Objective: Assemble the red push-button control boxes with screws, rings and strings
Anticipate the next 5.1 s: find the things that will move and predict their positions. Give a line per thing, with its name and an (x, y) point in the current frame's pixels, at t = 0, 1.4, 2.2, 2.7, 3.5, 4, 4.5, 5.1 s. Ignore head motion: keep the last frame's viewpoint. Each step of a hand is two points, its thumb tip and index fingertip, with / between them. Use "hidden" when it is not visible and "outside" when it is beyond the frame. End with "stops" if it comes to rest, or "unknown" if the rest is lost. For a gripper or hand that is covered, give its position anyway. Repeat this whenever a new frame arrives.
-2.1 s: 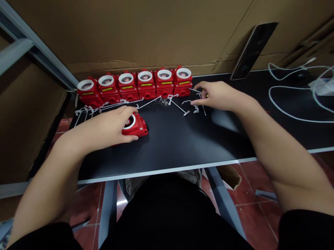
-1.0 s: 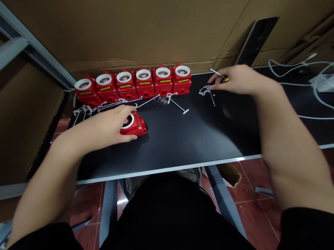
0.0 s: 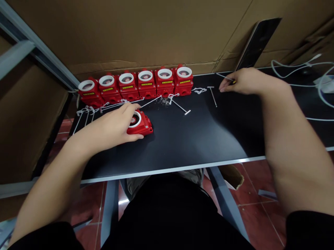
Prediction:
red push-button box with white ring: (139, 123) (153, 122) (154, 123) (154, 123) (153, 122) (153, 119) (152, 119) (151, 117)
black and yellow screwdriver: (231, 80) (227, 41) (179, 88) (170, 104) (171, 76) (165, 87) (165, 111) (157, 86)
left hand: (140, 137)/(139, 109) (148, 135)/(151, 116) (150, 135)/(152, 119) (149, 134)/(152, 119) (151, 133)/(154, 116) (152, 131)/(148, 116) (149, 133)/(149, 113) (150, 130)/(149, 112)
right hand: (222, 91)/(221, 92) outside/(216, 63) (158, 65)/(180, 93) (162, 52)/(166, 62) (151, 43)/(165, 73) (144, 19)/(162, 76) (149, 56)/(183, 85) (129, 36)/(155, 77)

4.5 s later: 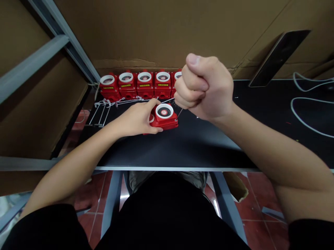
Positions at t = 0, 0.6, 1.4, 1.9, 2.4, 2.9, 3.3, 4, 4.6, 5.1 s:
black and yellow screwdriver: (183, 108) (181, 83) (185, 108) (192, 82) (187, 109) (183, 84) (184, 106) (182, 86) (182, 88) (184, 83)
right hand: (181, 55)/(204, 86) (167, 35)/(179, 76) (193, 27)/(217, 84) (183, 15)/(194, 65) (192, 13)/(215, 82) (169, 23)/(184, 70) outside/(205, 86) (167, 44)/(176, 77) (155, 61)/(178, 68) (162, 98)/(171, 86)

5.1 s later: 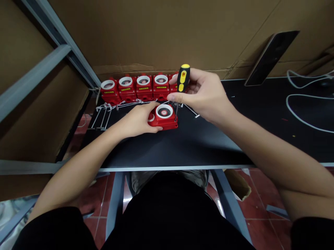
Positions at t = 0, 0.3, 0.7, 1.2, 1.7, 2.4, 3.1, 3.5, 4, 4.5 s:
black and yellow screwdriver: (182, 85) (186, 88) (192, 85) (191, 87) (189, 86) (186, 90) (186, 88) (187, 89) (190, 88) (186, 88)
right hand: (161, 101)/(169, 89) (165, 102)/(175, 90) (176, 87)/(179, 91) (170, 97)/(172, 98) (171, 104)/(181, 94) (173, 105)/(177, 95) (178, 105)/(179, 91) (177, 103)/(176, 96) (175, 107)/(173, 96) (177, 108)/(176, 87)

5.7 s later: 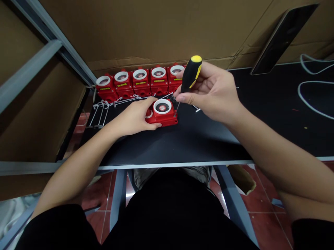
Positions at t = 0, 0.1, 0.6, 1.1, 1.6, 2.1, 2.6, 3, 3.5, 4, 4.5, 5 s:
black and yellow screwdriver: (188, 80) (187, 79) (193, 75) (194, 77) (185, 77) (195, 76) (190, 79) (189, 76) (184, 79) (196, 80) (190, 75) (190, 80)
right hand: (172, 104)/(178, 82) (172, 103)/(176, 81) (179, 92)/(177, 84) (173, 96)/(175, 87) (174, 101)/(177, 79) (177, 92)/(177, 85) (172, 102)/(181, 81) (173, 96)/(180, 84) (170, 102)/(173, 82) (169, 97)/(176, 88) (172, 96)/(179, 76) (172, 102)/(178, 86)

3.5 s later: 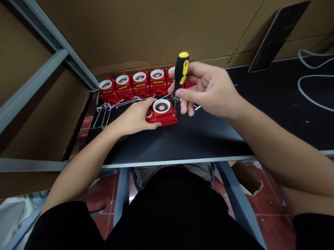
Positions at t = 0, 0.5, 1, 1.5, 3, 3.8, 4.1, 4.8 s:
black and yellow screwdriver: (180, 78) (190, 78) (185, 74) (184, 78) (191, 69) (184, 107) (193, 96) (255, 75)
right hand: (167, 100)/(170, 81) (165, 94)/(173, 86) (169, 94)/(175, 75) (169, 99)/(175, 85) (179, 87)/(180, 73) (174, 116)/(180, 115) (181, 108)/(187, 106) (239, 92)/(241, 88)

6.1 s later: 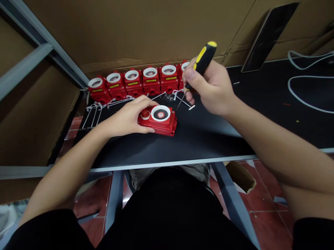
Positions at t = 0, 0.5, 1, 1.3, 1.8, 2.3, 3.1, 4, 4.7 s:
black and yellow screwdriver: (197, 71) (196, 73) (193, 78) (191, 81) (186, 82) (188, 82) (190, 89) (188, 87) (191, 88)
left hand: (156, 131)/(158, 110) (159, 132)/(158, 110) (159, 134)/(160, 109) (156, 135)/(161, 107) (168, 137)/(153, 98) (162, 135)/(161, 102) (159, 135)/(163, 105) (158, 136)/(167, 110) (158, 136)/(166, 110)
right hand: (176, 70)/(188, 79) (173, 79)/(186, 85) (168, 96)/(172, 83) (167, 110)/(182, 79) (163, 111)/(172, 97) (163, 110)/(176, 100) (169, 117)/(175, 105) (167, 120)/(176, 104) (169, 119)/(177, 102)

